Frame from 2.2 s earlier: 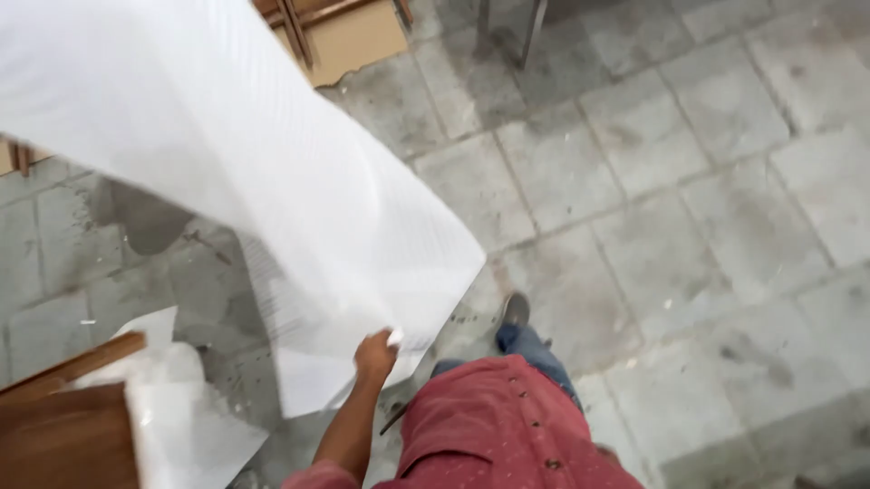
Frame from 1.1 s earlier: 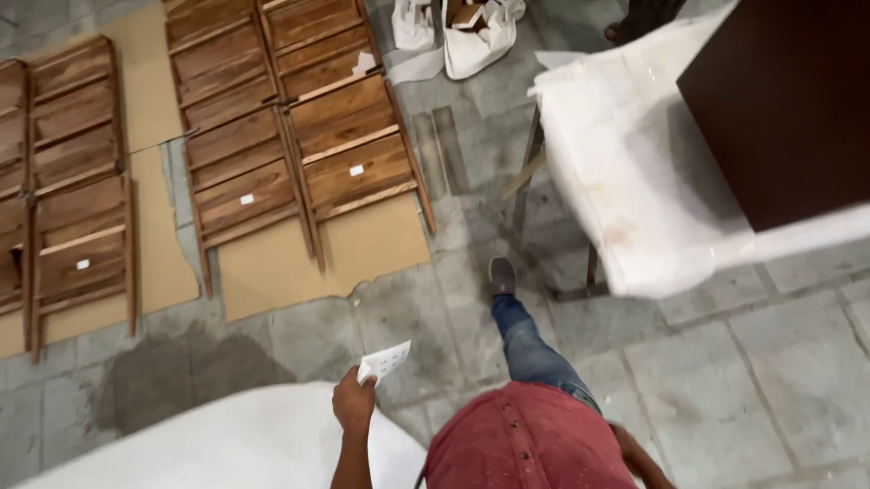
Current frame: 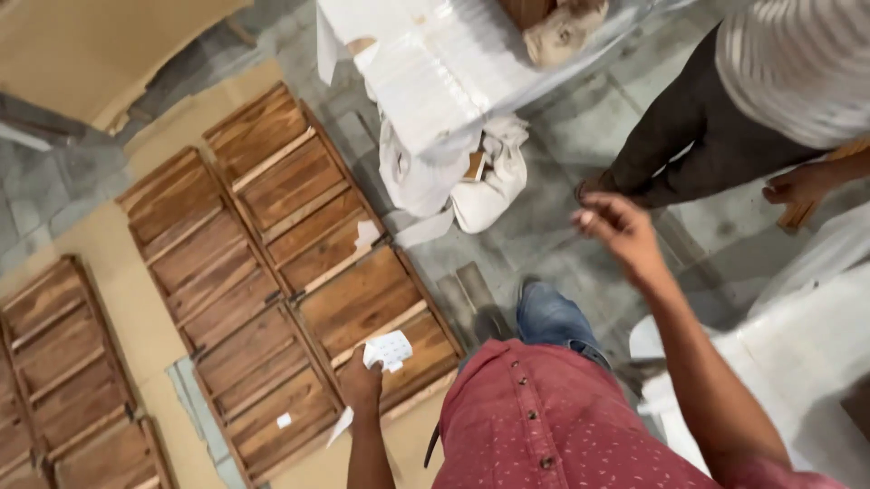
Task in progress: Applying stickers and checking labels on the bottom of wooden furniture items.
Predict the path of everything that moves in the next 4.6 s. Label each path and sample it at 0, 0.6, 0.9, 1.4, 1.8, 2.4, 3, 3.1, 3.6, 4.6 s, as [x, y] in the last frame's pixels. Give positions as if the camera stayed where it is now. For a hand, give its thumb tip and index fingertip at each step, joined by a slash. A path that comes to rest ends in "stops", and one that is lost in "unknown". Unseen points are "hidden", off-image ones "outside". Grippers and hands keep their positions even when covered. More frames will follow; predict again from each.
white sticker sheet: [386, 352] [437, 298] [462, 271] [431, 204] [504, 250] [511, 226] [496, 224] [495, 232] [465, 191] [468, 210]
left hand: [383, 365]/[366, 348] [443, 276]/[419, 268] [454, 259]/[430, 254] [434, 212]/[411, 214] [512, 250]/[489, 258] [510, 229]/[486, 237] [503, 232]/[480, 240] [503, 236]/[481, 243] [465, 203]/[446, 205] [471, 218]/[451, 219]
right hand: [590, 215]/[587, 196] outside outside outside outside outside outside outside outside outside

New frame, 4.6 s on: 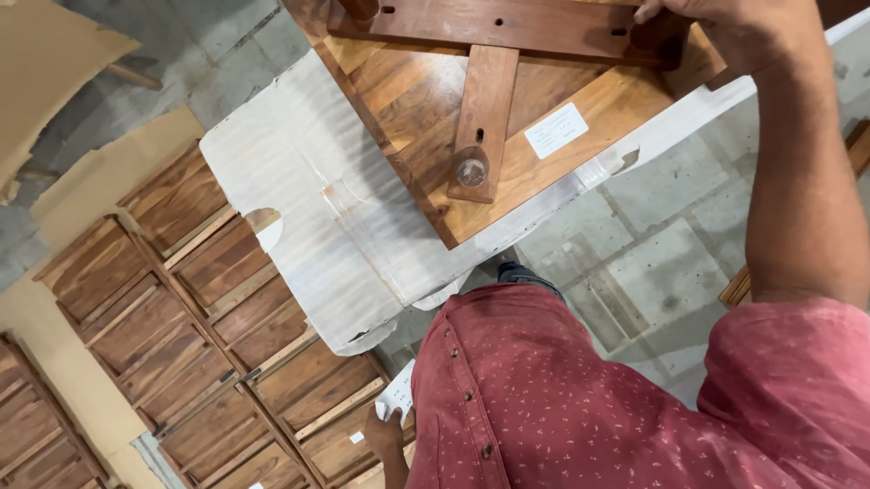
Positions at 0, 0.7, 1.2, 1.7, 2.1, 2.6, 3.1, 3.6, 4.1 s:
white sticker sheet: [397, 394] [405, 393] [402, 393] [418, 345] [371, 365] [310, 451] [299, 435] outside [122, 475]
wooden bar with two legs: [499, 22] [530, 28] [554, 34] outside stops
left hand: [399, 409]/[379, 405] [403, 410]/[384, 405] [395, 407]/[373, 403] [398, 375]/[384, 356] [367, 397]/[351, 379] [323, 484]/[314, 462] outside outside outside

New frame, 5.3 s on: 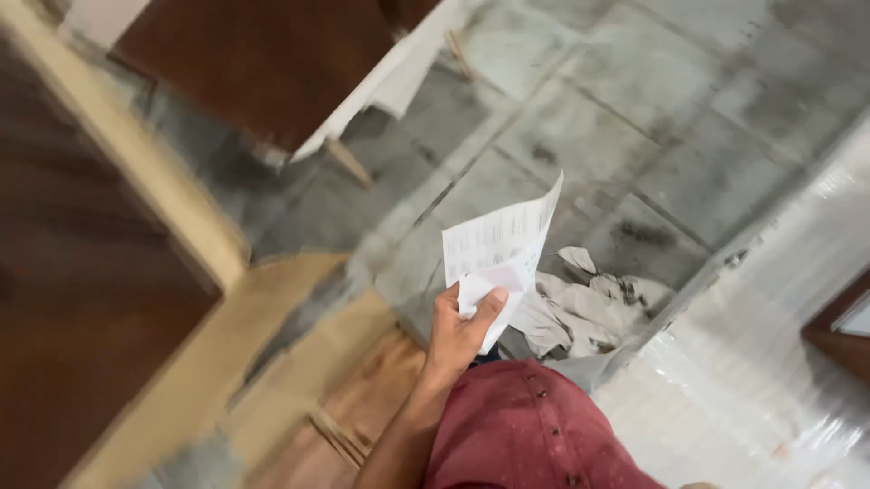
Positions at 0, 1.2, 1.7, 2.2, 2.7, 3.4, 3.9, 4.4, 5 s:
white sticker sheet: [500, 255] outside outside outside outside outside outside outside outside
left hand: [501, 295]/[505, 282] outside outside outside outside outside outside outside outside

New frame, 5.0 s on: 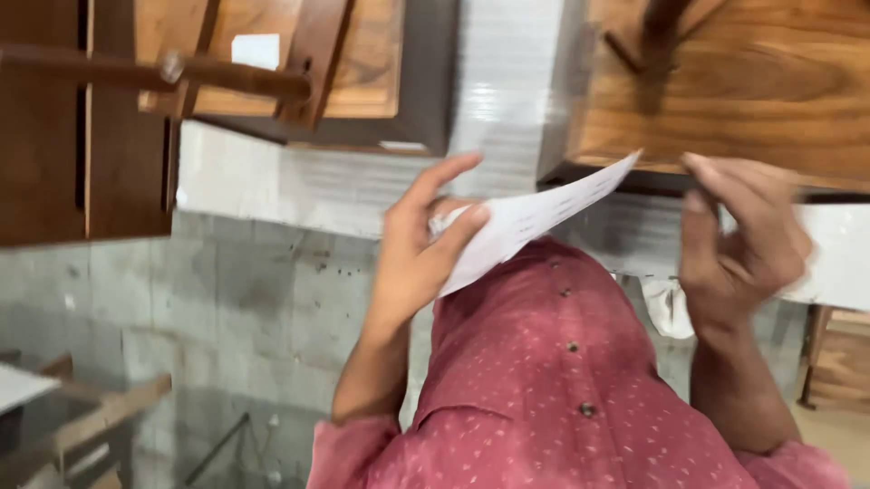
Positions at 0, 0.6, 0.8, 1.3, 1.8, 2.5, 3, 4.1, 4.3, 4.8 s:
white sticker sheet: [530, 217] [546, 214] [546, 211] [524, 201] [509, 202] [508, 203] [509, 206] [469, 202] [489, 187] [500, 181]
small white sticker A 52: hidden hidden [560, 209] [687, 107] [655, 113] [671, 103] [651, 109] stops
left hand: [482, 213]/[473, 158] [538, 201]/[529, 128] [534, 196]/[522, 121] [479, 188]/[462, 128] [468, 189]/[447, 132] [470, 194]/[453, 139] [473, 194]/[455, 139] [564, 213]/[600, 119] [580, 207]/[630, 104] [581, 197]/[629, 104]
right hand: [685, 184]/[683, 168] [571, 216]/[561, 202] [571, 220]/[569, 212] [700, 113]/[704, 82] [660, 116]/[702, 40] [672, 114]/[746, 28] [680, 102]/[734, 52] [650, 138]/[713, 67] [652, 146]/[723, 77] [636, 157]/[684, 94]

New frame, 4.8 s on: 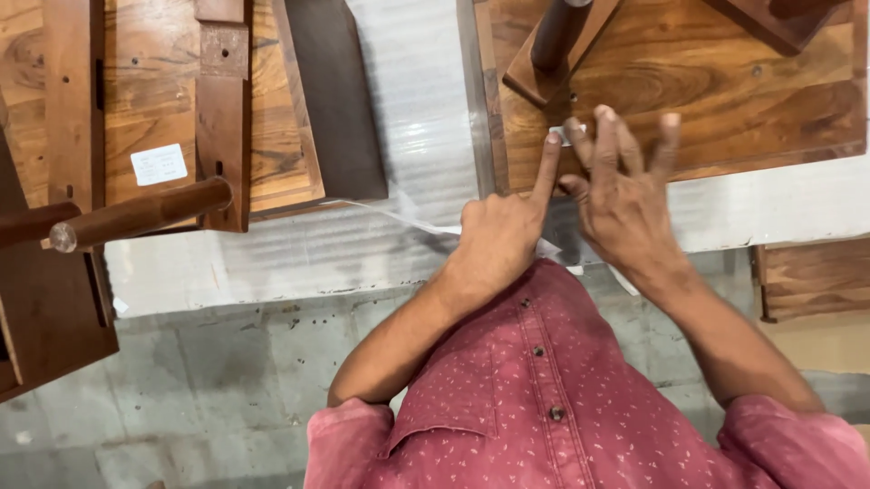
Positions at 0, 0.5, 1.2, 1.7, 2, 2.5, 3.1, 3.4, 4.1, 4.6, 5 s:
white sticker sheet: [446, 228] [448, 240] [447, 254] [458, 252] [459, 254] [456, 257] [454, 257] [453, 253] [609, 243] [638, 226] [621, 261]
left hand: [526, 222]/[545, 133] [519, 231]/[534, 142] [533, 222]/[550, 140] [543, 207]/[547, 137] [539, 206]/[536, 129] [526, 215]/[533, 137] [526, 221]/[541, 140] [528, 214]/[541, 140] [538, 254]/[522, 174] [546, 237]/[564, 224] [521, 286]/[598, 188]
right hand: [565, 175]/[591, 114] [566, 186]/[599, 125] [572, 185]/[588, 128] [558, 193]/[593, 121] [558, 192]/[617, 108] [554, 203]/[602, 132] [574, 202]/[594, 121] [557, 203]/[585, 129] [639, 258]/[681, 193] [683, 236]/[789, 158] [681, 248]/[699, 213]

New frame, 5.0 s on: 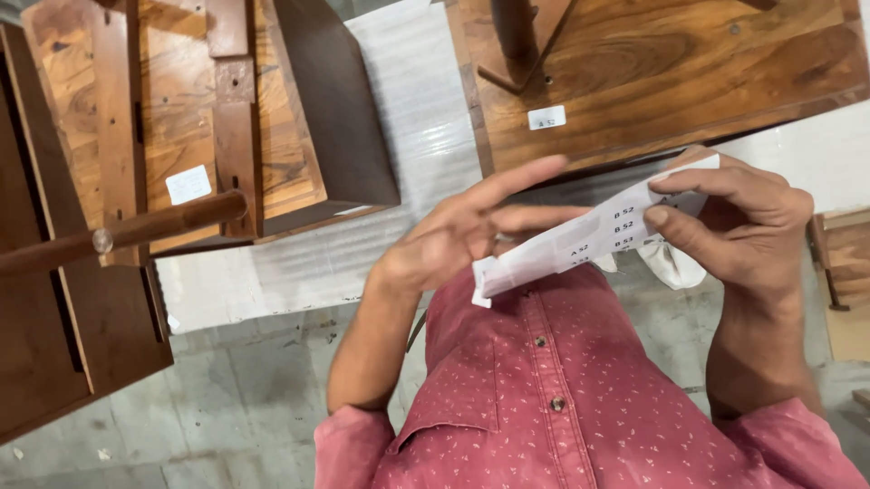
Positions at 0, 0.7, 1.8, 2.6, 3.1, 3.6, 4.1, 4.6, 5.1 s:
white sticker sheet: [598, 234] [594, 242] [592, 218] [568, 224] [572, 239] [647, 213] [685, 201] [682, 201] [677, 194]
small white sticker B 52: hidden [642, 215] [771, 53] [765, 52] [750, 71] [761, 53] stops
left hand: [467, 250]/[547, 158] [626, 217]/[637, 161] [574, 213]/[572, 163] [549, 221]/[541, 173] [552, 237]/[552, 182] [700, 187]/[741, 51] [691, 193]/[734, 52] [689, 189]/[735, 52] [698, 180]/[737, 35]
right hand: [656, 214]/[668, 177] [640, 235]/[642, 194] [790, 48]/[817, 32] [759, 51]/[845, 68] [757, 63]/[808, 69] [778, 35]/outside [788, 38]/[803, 6] [805, 31]/[806, 21] [792, 48]/[799, 25]

